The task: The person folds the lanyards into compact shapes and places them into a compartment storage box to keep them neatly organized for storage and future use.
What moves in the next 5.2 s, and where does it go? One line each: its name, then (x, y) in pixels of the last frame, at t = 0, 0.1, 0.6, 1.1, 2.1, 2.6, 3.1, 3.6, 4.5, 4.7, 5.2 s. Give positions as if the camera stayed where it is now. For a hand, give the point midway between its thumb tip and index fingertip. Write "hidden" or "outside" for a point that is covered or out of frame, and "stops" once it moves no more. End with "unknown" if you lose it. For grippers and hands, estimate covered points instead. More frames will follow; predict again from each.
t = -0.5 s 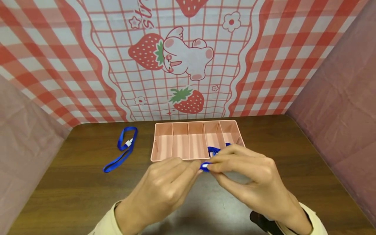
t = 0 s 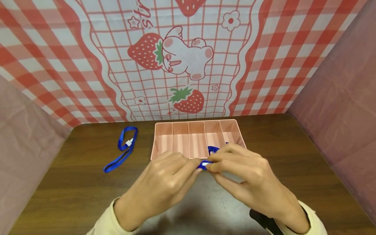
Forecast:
blue lanyard with white clip: (204, 165) (204, 162) (211, 143) (200, 134) (173, 140) (173, 152) (175, 149) stops
blue lanyard with white clip: (125, 149) (125, 149) (125, 149) (125, 149) (125, 149) (125, 149) (125, 149) (125, 149) (132, 146) (131, 148) (136, 159)
left hand: (202, 165) (198, 161) (179, 155) (170, 166) (169, 169) (169, 169) (169, 169) (147, 137) (133, 139) (137, 132) (149, 140)
right hand: (213, 170) (216, 167) (221, 147) (212, 139) (185, 141) (184, 149) (187, 153) (190, 150) (189, 153) (188, 153) (179, 148)

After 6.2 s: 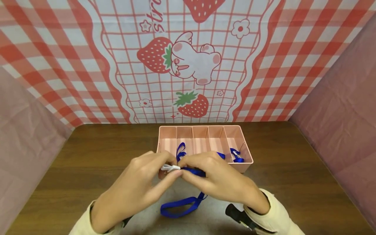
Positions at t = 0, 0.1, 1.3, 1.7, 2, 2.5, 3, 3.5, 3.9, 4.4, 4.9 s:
blue lanyard with white clip: (185, 189) (187, 189) (195, 176) (197, 168) (199, 164) (204, 161) (217, 174) (214, 168) (214, 157) (212, 151) (212, 155)
left hand: (183, 170) (183, 169) (178, 169) (173, 167) (171, 167) (171, 167) (168, 175) (149, 164) (139, 150) (135, 144) (137, 155)
right hand: (183, 172) (183, 172) (198, 170) (205, 166) (211, 166) (226, 166) (247, 177) (276, 175) (292, 168) (297, 159) (296, 151)

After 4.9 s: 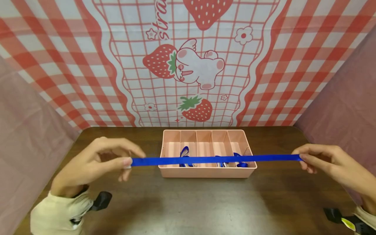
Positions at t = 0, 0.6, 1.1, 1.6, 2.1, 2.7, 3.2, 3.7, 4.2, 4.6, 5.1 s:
blue lanyard with white clip: (214, 159) (212, 179) (213, 179) (219, 189) (219, 194) (217, 194) (209, 198) (210, 189) (215, 176) (212, 168) (216, 169)
left hand: (142, 158) (136, 200) (143, 187) (165, 181) (197, 184) (226, 192) (226, 188) (223, 184) (228, 170) (224, 171) (222, 168)
right hand: (300, 156) (293, 156) (288, 158) (292, 163) (262, 172) (232, 179) (225, 176) (221, 172) (226, 162) (229, 165) (224, 169)

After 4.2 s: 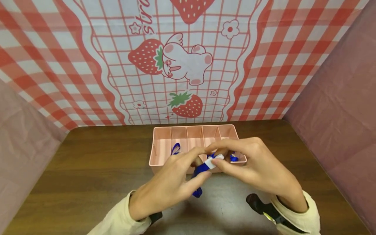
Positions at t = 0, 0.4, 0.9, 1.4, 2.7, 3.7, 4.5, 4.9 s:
blue lanyard with white clip: (202, 172) (199, 164) (203, 165) (205, 166) (202, 178) (195, 179) (201, 191) (197, 190)
left hand: (215, 165) (211, 167) (209, 164) (200, 171) (162, 188) (167, 196) (180, 212) (197, 196)
right hand: (213, 157) (216, 160) (212, 165) (219, 168) (243, 176) (234, 168) (226, 180) (211, 187)

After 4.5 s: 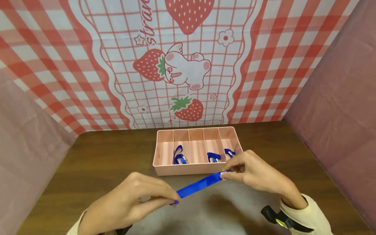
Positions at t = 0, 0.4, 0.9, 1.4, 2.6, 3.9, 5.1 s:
blue lanyard with white clip: (200, 185) (196, 185) (190, 188) (183, 183) (191, 175) (193, 197) (187, 179)
left hand: (181, 202) (196, 189) (196, 187) (189, 179) (183, 180) (185, 214) (196, 177)
right hand: (224, 176) (209, 183) (192, 181) (190, 179) (206, 174) (208, 187) (193, 176)

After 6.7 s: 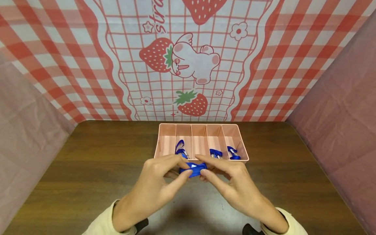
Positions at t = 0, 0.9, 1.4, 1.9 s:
blue lanyard with white clip: (194, 170) (194, 175) (191, 160) (164, 141)
left hand: (195, 171) (195, 172) (179, 165) (173, 175)
right hand: (202, 166) (207, 177) (203, 163) (175, 142)

